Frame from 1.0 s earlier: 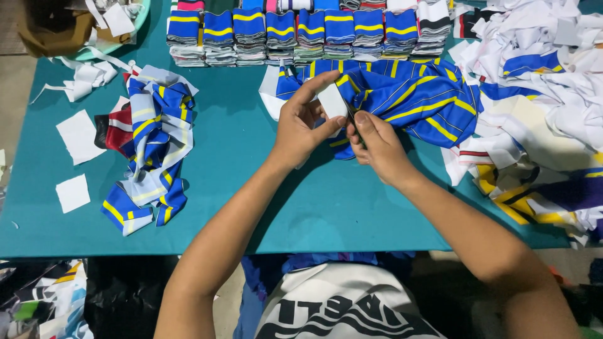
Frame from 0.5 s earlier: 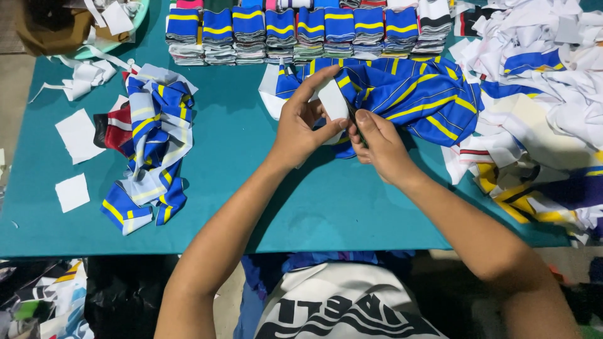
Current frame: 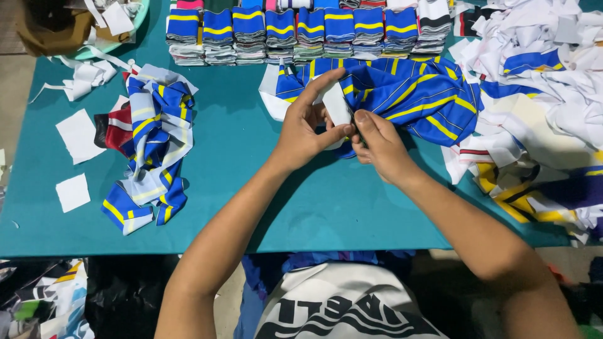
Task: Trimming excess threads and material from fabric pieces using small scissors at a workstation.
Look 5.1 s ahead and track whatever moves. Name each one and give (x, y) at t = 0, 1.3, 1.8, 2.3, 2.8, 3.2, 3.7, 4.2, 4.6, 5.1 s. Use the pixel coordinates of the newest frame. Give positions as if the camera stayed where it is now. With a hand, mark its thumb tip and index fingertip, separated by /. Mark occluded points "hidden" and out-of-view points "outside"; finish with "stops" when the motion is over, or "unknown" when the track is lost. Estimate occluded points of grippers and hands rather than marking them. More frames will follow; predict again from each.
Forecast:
blue fabric with yellow stripes and white edge: (396, 98) (395, 96) (396, 96) (396, 96) (365, 104) (374, 100) (400, 94) (373, 107) (398, 91) (383, 105)
small red-handled thread snips: (354, 121) (363, 127) (363, 126) (363, 124) (399, 91) (452, 78) (529, 83) (412, 99) (540, 73) (464, 80)
left hand: (351, 128)/(340, 69) (356, 140)/(349, 77) (359, 143)/(349, 69) (357, 148)/(352, 79) (318, 91)/(315, 68) (272, 66)/(280, 48) (326, 104)/(341, 94) (317, 112)/(334, 86) (300, 104)/(320, 75) (321, 111)/(338, 106)
right hand: (358, 114)/(347, 134) (365, 109)/(351, 128) (367, 108)/(353, 127) (367, 106)/(355, 126) (370, 106)/(395, 84) (435, 72)/(430, 63) (506, 61)/(529, 45) (413, 109)/(414, 92) (523, 73)/(523, 57) (449, 83)/(459, 78)

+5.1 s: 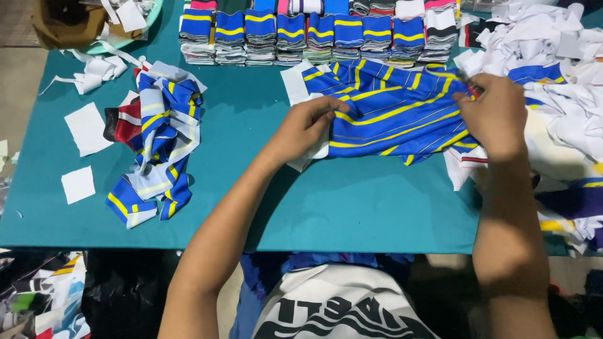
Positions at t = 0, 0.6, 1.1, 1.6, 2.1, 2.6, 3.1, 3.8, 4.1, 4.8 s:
blue fabric with yellow stripes and white edge: (391, 111) (390, 108) (412, 92) (415, 100) (414, 97) (386, 87) (390, 98) (400, 93) stops
small red-handled thread snips: (471, 90) (428, 106) (380, 106) (376, 123) (379, 121) (395, 118) (425, 100) (361, 130) (359, 128) (357, 125)
left hand: (330, 114)/(348, 110) (334, 119)/(344, 112) (345, 104)/(354, 94) (359, 126)/(361, 93) (342, 111)/(349, 90) (251, 76)/(252, 67) (354, 118)/(360, 108) (347, 117)/(344, 78) (346, 120)/(336, 73) (351, 118)/(336, 73)
right hand: (456, 93)/(466, 88) (416, 115)/(434, 92) (366, 123)/(367, 101) (362, 129)/(354, 113) (363, 119)/(362, 104) (399, 124)/(395, 108) (413, 89)/(413, 79) (368, 115)/(355, 138) (362, 112)/(356, 142) (361, 118)/(355, 137)

